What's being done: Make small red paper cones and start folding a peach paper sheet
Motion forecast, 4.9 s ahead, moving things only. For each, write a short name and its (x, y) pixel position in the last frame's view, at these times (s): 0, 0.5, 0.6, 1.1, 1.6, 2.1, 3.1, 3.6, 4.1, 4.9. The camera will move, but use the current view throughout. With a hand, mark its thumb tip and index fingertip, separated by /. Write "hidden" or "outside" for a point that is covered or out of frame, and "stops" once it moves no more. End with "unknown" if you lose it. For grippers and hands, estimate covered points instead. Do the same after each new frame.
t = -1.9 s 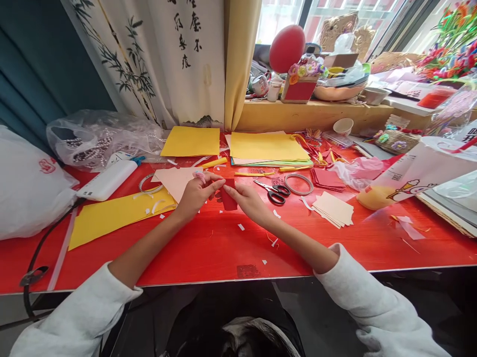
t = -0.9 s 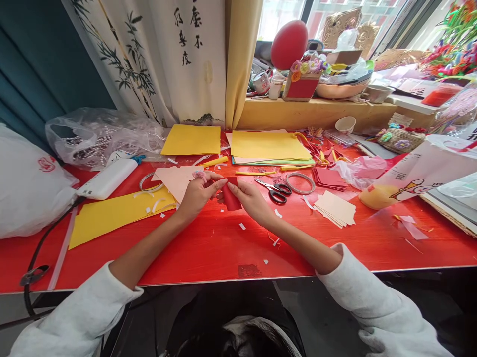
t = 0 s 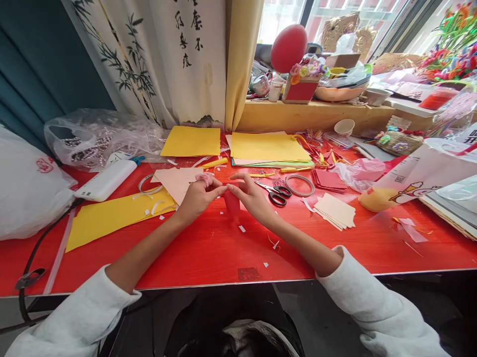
small red paper piece: (232, 202) (233, 208) (234, 206) (235, 205) (256, 177) (234, 210) stops
left hand: (229, 187)/(223, 193) (233, 192)/(227, 198) (233, 194)/(227, 200) (234, 193)/(230, 198) (239, 203)/(228, 210) (233, 194)/(228, 201) (231, 195)/(223, 205) (231, 190)/(228, 194) (232, 197)/(223, 205) (234, 199)/(225, 208)
right hand: (229, 186)/(229, 182) (227, 189)/(230, 195) (234, 181)/(237, 188) (232, 181)/(235, 188) (264, 159)/(264, 168) (229, 188)/(238, 196) (225, 192)/(233, 200) (233, 183)/(242, 192) (229, 186)/(235, 196) (231, 188)/(236, 194)

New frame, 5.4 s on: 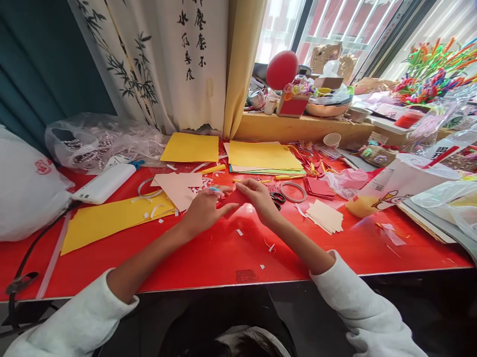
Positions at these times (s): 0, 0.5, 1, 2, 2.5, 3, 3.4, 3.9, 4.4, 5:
left hand: (235, 201)/(232, 193) (235, 202)/(230, 183) (227, 189)/(226, 182) (229, 190)/(231, 181) (232, 190)/(235, 185) (235, 196)/(235, 194) (232, 194)/(228, 190) (231, 194)/(231, 191) (233, 194)/(230, 203) (232, 195)/(226, 204)
right hand: (236, 182)/(240, 189) (233, 187)/(245, 196) (232, 191)/(232, 192) (236, 189)/(235, 197) (236, 186)/(235, 196) (235, 187)/(235, 198) (234, 190)/(234, 197) (235, 190)/(233, 196) (233, 190)/(236, 200) (234, 188)/(237, 198)

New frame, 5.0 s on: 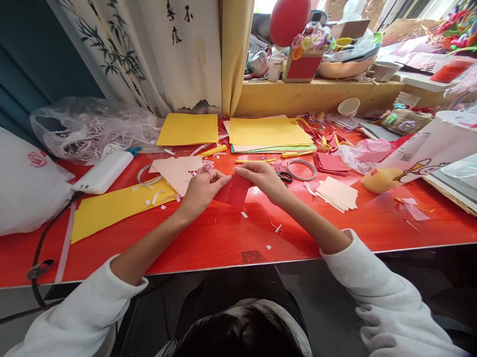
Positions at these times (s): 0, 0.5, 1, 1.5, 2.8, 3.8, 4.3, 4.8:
left hand: (233, 175)/(227, 186) (231, 173)/(230, 176) (232, 174)/(232, 178) (233, 176)/(232, 181) (231, 177)/(229, 180) (234, 178)/(230, 185) stops
right hand: (234, 168)/(239, 178) (240, 157)/(232, 172) (229, 175)/(236, 190) (228, 178)/(242, 188) (230, 179)/(234, 188) (231, 188)/(236, 193) (231, 183)/(231, 191) (229, 185)/(233, 195)

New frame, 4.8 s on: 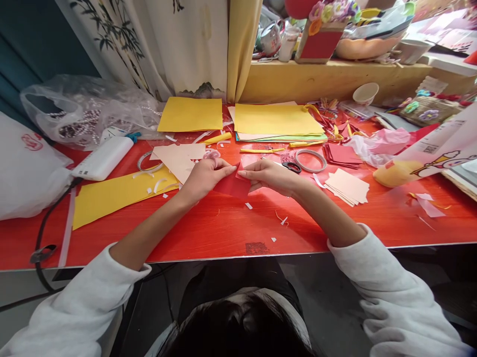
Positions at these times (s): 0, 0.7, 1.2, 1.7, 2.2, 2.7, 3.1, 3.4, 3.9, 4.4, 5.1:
left hand: (238, 166)/(233, 175) (237, 168)/(235, 177) (237, 164)/(234, 173) (235, 165)/(234, 175) (236, 168)/(236, 174) (240, 168)/(231, 181) (236, 166)/(227, 178) (238, 165)/(231, 177) (234, 163)/(232, 170) (239, 167)/(223, 176) (236, 164)/(234, 168)
right hand: (235, 174)/(239, 185) (236, 179)/(238, 185) (239, 171)/(235, 181) (237, 176)/(240, 182) (237, 177)/(240, 180) (235, 185)/(251, 191) (234, 190)/(236, 191) (230, 176)/(250, 186) (239, 182)/(231, 176) (237, 166)/(243, 176) (240, 163)/(248, 167)

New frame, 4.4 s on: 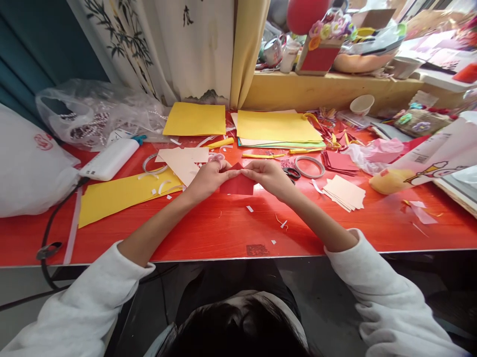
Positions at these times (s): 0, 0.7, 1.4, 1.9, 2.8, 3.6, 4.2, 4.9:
small red paper piece: (238, 181) (238, 178) (233, 173) (233, 178) (233, 179) (231, 179) (231, 179) (235, 181)
left hand: (242, 171)/(226, 180) (239, 168)/(237, 172) (236, 160)/(229, 145) (239, 166)/(240, 160) (241, 168)/(237, 168) (238, 167)/(238, 165) (234, 164)/(233, 168) (238, 163)/(234, 176)
right hand: (240, 171)/(245, 180) (243, 168)/(250, 172) (246, 165)/(242, 163) (243, 171)/(242, 170) (239, 165)/(242, 176) (244, 164)/(243, 175) (239, 168)/(241, 179) (243, 163)/(242, 174)

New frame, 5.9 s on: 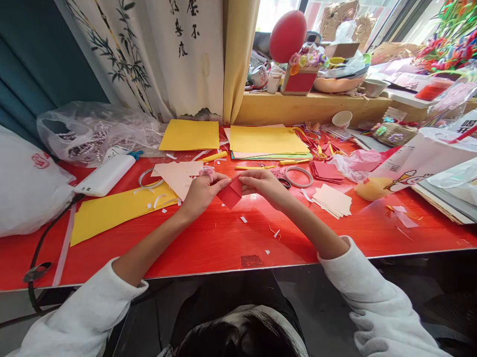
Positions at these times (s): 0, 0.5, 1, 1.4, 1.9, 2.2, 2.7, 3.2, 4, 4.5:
left hand: (232, 179)/(232, 185) (231, 180)/(233, 185) (234, 182)/(233, 187) (229, 184)/(229, 191) (229, 182)/(226, 189) (229, 182)/(225, 191) (236, 190)/(231, 195) (235, 187)/(228, 195) (238, 188)/(232, 193) (237, 186)/(231, 182)
right hand: (237, 178)/(235, 181) (237, 183)/(232, 182) (236, 176)/(234, 185) (233, 187)/(238, 194) (236, 183)/(237, 191) (237, 184)/(236, 192) (238, 185)/(238, 194) (237, 180)/(240, 189) (239, 184)/(229, 180) (236, 185)/(236, 180)

